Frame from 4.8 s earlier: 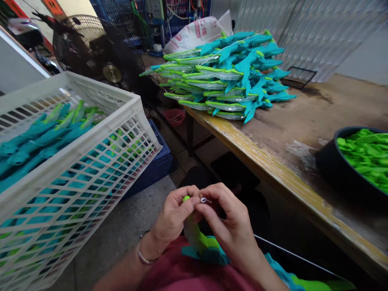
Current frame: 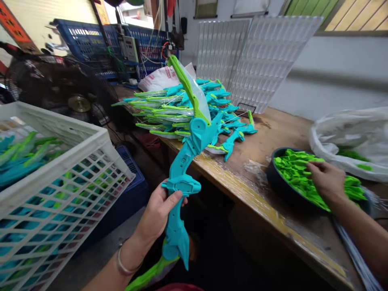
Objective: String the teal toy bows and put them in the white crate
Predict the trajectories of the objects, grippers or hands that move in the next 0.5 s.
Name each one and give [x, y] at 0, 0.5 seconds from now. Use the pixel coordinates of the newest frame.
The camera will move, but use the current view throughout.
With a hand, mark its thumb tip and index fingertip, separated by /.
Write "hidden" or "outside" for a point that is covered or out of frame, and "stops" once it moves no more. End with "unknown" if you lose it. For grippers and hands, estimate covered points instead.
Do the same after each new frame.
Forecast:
teal and green toy bow: [181, 184] [181, 199]
left hand: [183, 189]/[183, 185] [185, 205]/[185, 197]
right hand: [303, 155]/[306, 164] [206, 210]/[202, 208]

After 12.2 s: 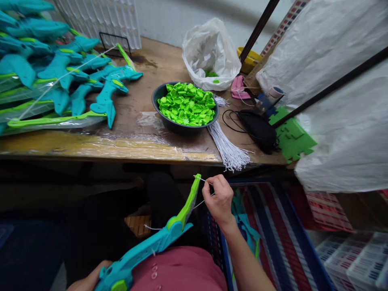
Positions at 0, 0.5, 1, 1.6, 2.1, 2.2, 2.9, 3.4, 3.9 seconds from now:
teal and green toy bow: hidden [121, 272] [175, 241] [150, 243] [144, 265] [138, 274] outside outside outside
small green plastic cap: hidden [121, 283] [174, 248] [156, 245] hidden hidden hidden hidden hidden
white bow string: [199, 204] [155, 228] [45, 250] [177, 192] [19, 278] outside outside outside outside
right hand: [209, 181]/[206, 185] [197, 177]/[196, 181] [71, 229]/[63, 235] [104, 211]/[116, 206] [23, 267]/[39, 265] outside outside outside outside

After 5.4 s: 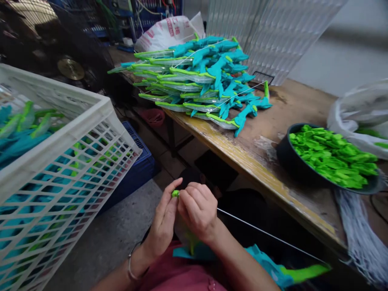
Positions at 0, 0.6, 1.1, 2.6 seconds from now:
teal and green toy bow: [249, 257] [205, 257] [209, 257] [205, 258]
white bow string: [255, 228] [258, 252] [259, 250] [283, 259]
left hand: [174, 197]/[179, 182] [183, 198]/[184, 203] [183, 198]/[184, 204] [193, 202]/[191, 213]
right hand: [181, 198]/[177, 200] [189, 201]/[184, 203] [184, 198]/[190, 204] [207, 214]/[204, 217]

